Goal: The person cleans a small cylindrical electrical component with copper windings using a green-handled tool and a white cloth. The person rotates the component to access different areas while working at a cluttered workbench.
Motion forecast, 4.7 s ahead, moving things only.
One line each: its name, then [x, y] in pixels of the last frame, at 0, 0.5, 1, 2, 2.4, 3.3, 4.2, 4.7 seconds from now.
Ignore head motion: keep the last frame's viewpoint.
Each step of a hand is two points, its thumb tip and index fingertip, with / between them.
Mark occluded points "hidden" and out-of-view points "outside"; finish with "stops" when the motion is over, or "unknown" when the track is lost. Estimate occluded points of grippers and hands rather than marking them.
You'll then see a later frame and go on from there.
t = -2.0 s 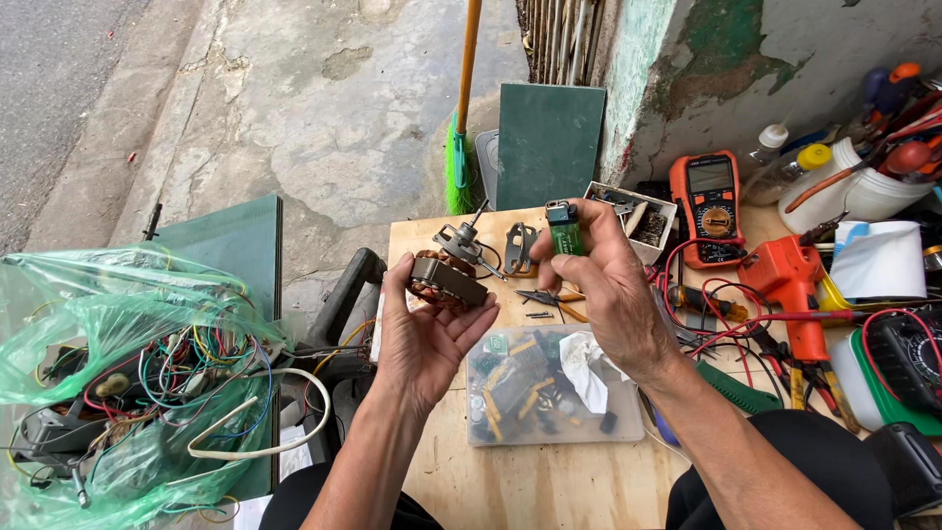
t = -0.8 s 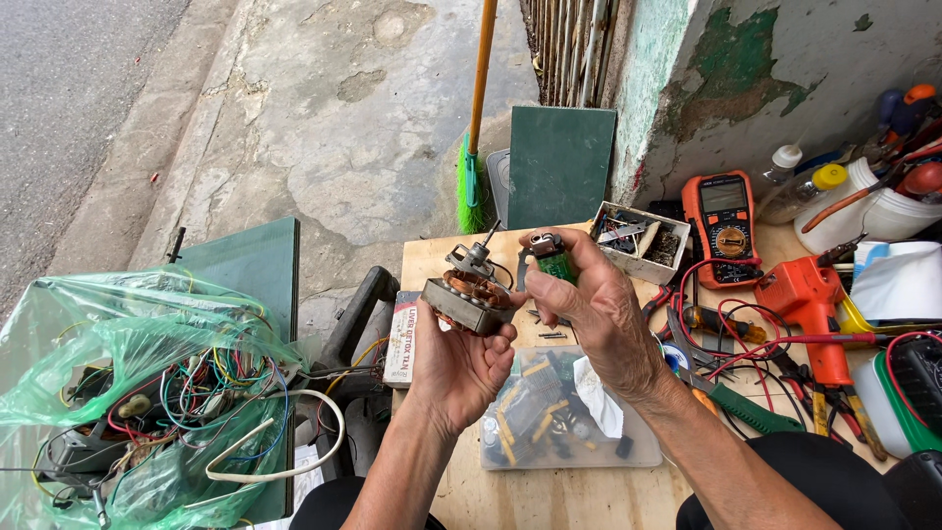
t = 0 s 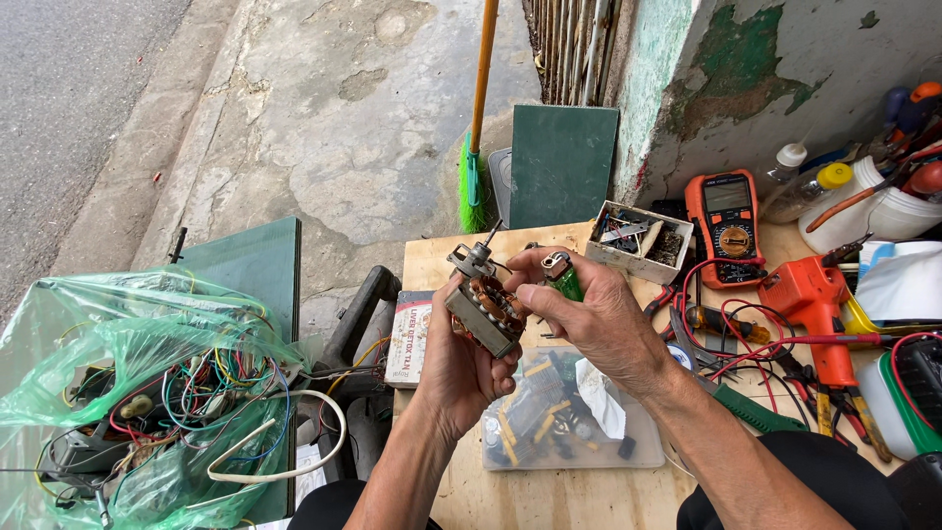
motor stator with copper windings: [486, 315] [492, 320] [493, 318] [501, 330] [490, 325] [473, 319] [477, 321] [469, 320]
green lighter: [562, 277] [551, 280] [541, 285] [551, 273] [567, 273] [533, 309] [534, 310] [533, 318]
left hand: [453, 259]/[531, 309] [465, 274]/[523, 326] [462, 271]/[523, 327] [478, 283]/[541, 328] [462, 287]/[526, 326] [441, 303]/[507, 339] [448, 305]/[513, 338] [438, 306]/[516, 324]
right hand: [519, 290]/[514, 267] [515, 302]/[508, 265] [509, 309]/[511, 275] [527, 299]/[533, 263] [536, 291]/[543, 265] [510, 315]/[502, 292] [520, 313]/[503, 280] [487, 327]/[514, 303]

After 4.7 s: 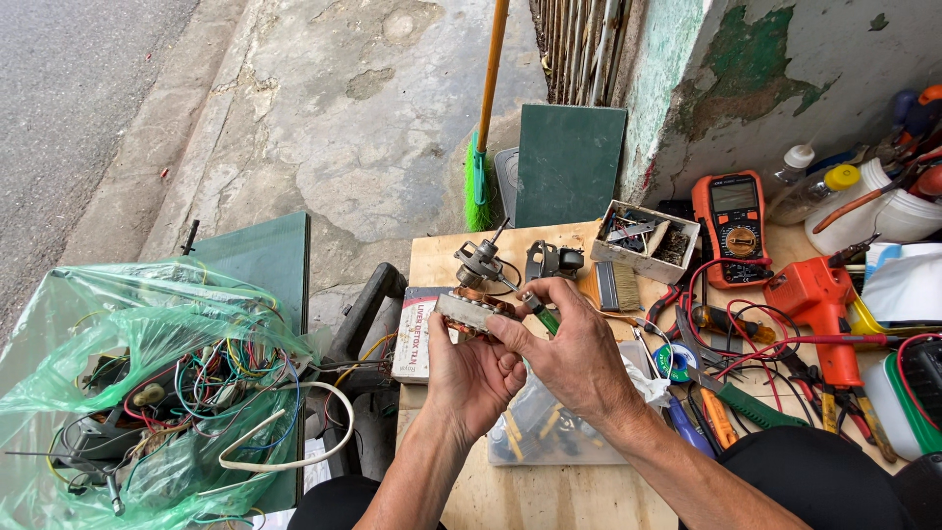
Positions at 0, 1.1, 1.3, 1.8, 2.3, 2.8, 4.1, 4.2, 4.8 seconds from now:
motor stator with copper windings: [477, 314] [507, 300] [500, 301] [503, 315] [512, 322] [509, 322] [499, 330] stops
green lighter: [542, 312] [569, 306] [559, 318] [585, 300] [568, 307] [570, 307] [587, 302] [587, 302] [575, 306]
left hand: [446, 300]/[523, 319] [492, 304]/[506, 301] [482, 303]/[503, 289] [473, 304]/[517, 306] [482, 305]/[526, 312] [481, 305]/[528, 298] [464, 307]/[537, 314] [463, 308]/[537, 314] [466, 309]/[532, 323]
right hand: [496, 320]/[522, 297] [530, 308]/[537, 287] [520, 317]/[537, 291] [540, 300]/[541, 286] [531, 307]/[530, 281] [533, 305]/[528, 289] [544, 295]/[539, 293] [545, 296]/[540, 290] [532, 311]/[533, 303]

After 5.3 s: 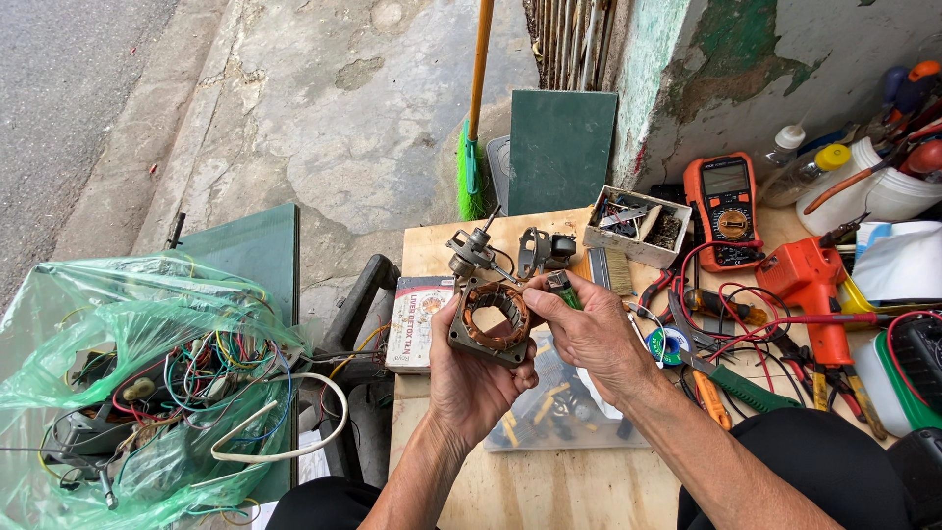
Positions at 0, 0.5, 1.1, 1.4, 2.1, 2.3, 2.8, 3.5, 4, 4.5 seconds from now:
left hand: [459, 295]/[529, 310] [457, 299]/[521, 317] [467, 311]/[539, 316] [463, 313]/[535, 315] [466, 310]/[518, 322] [473, 312]/[517, 310] [482, 315]/[511, 301] [488, 320]/[487, 285] [495, 322]/[483, 284] [498, 323]/[488, 286]
right hand: [527, 292]/[535, 293] [526, 293]/[529, 299] [526, 293]/[520, 296] [526, 295]/[521, 300] [527, 298]/[523, 298] [520, 309]/[512, 297] [515, 307]/[511, 289] [522, 315]/[513, 285] [515, 303]/[521, 282] [531, 292]/[539, 274]

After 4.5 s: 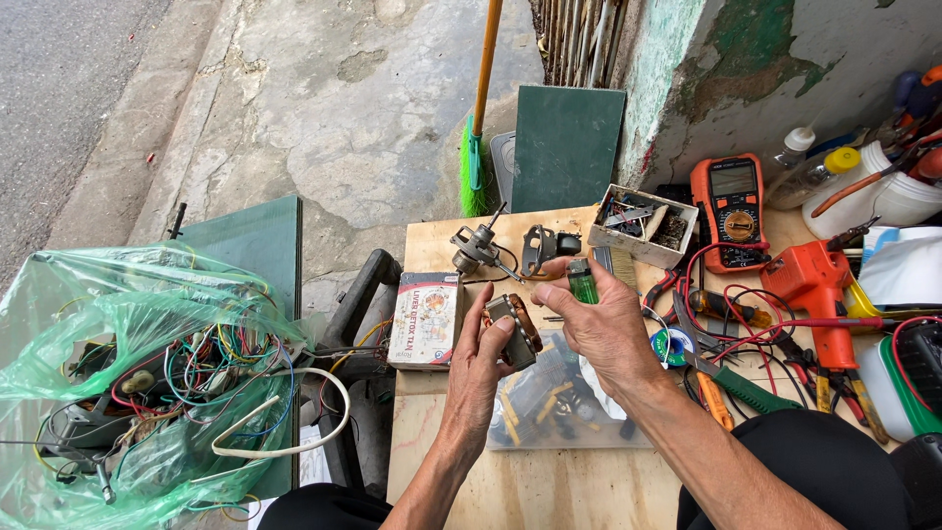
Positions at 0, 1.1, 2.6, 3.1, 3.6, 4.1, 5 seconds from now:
green lighter: [583, 283] [566, 295] [554, 315] [549, 311] [577, 311] [564, 321] [552, 293]
left hand: [504, 321]/[493, 283] [495, 314]/[511, 311] [492, 315]/[506, 318] [494, 315]/[509, 325] [492, 316]/[504, 327] [488, 315]/[503, 319] [484, 313]/[526, 324]
right hand: [537, 290]/[546, 272] [524, 302]/[527, 292] [538, 287]/[543, 302] [544, 289]/[539, 302] [587, 267]/[566, 288] [553, 275]/[543, 314] [528, 303]/[532, 279]

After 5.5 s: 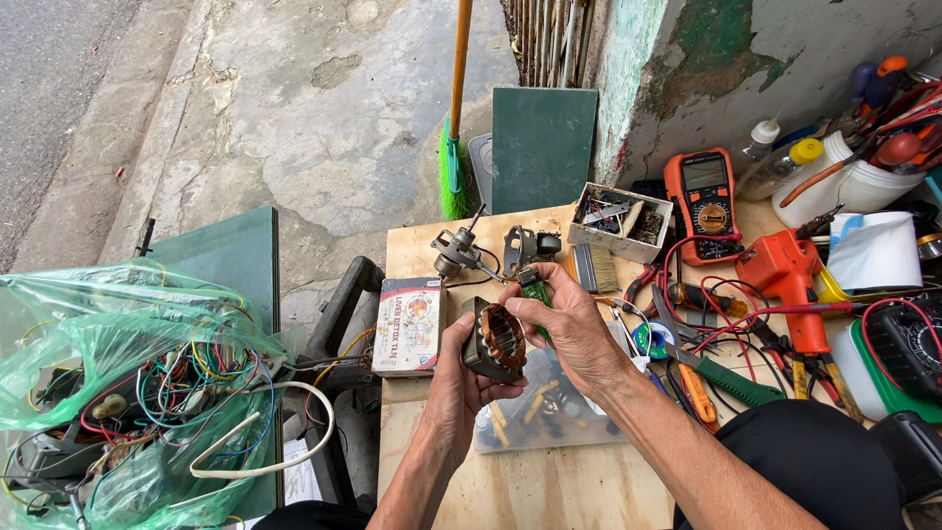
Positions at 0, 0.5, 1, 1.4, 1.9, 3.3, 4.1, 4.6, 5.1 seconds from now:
green lighter: [536, 293] [536, 291] [533, 291] [534, 290] [530, 292] [544, 284] [548, 318] [539, 315] [580, 295]
left hand: [468, 318]/[510, 331] [468, 320]/[508, 334] [469, 321]/[507, 338] [470, 322]/[507, 339] [471, 321]/[511, 342] [481, 324]/[490, 326] [476, 319]/[469, 305] [482, 322]/[474, 311] [479, 324]/[481, 322]
right hand: [510, 304]/[522, 278] [514, 301]/[525, 276] [509, 303]/[521, 278] [513, 301]/[526, 276] [509, 308]/[520, 277] [520, 292]/[538, 268] [526, 277]/[529, 318] [530, 288]/[530, 303] [598, 257]/[576, 278]

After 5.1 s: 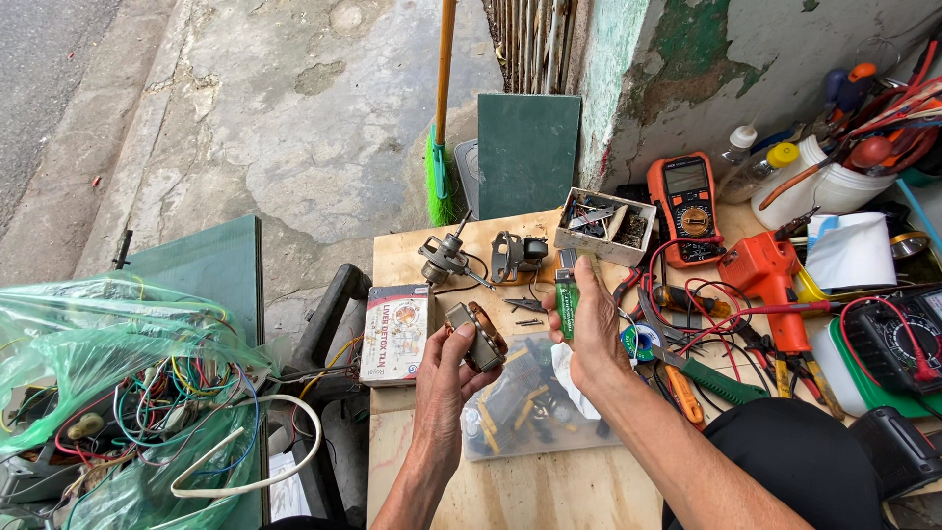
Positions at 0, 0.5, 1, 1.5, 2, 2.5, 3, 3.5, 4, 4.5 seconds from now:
green lighter: [567, 299] [538, 318] [530, 303] [529, 301] [532, 299] [532, 297] [538, 293] [525, 324] [547, 318] [549, 315]
left hand: [466, 330]/[469, 328] [461, 328]/[486, 333] [465, 328]/[482, 324] [470, 330]/[469, 329] [476, 331]/[479, 326] [472, 332]/[492, 330] [466, 331]/[505, 333] [457, 329]/[502, 330] [494, 350]/[458, 310] [498, 356]/[440, 301]
right hand: [583, 261]/[562, 282] [535, 273]/[518, 299] [505, 309]/[509, 294] [497, 308]/[511, 288] [503, 308]/[519, 288] [503, 306]/[521, 286] [511, 304]/[527, 282] [515, 291]/[507, 308] [536, 284]/[528, 307] [531, 276]/[526, 313]

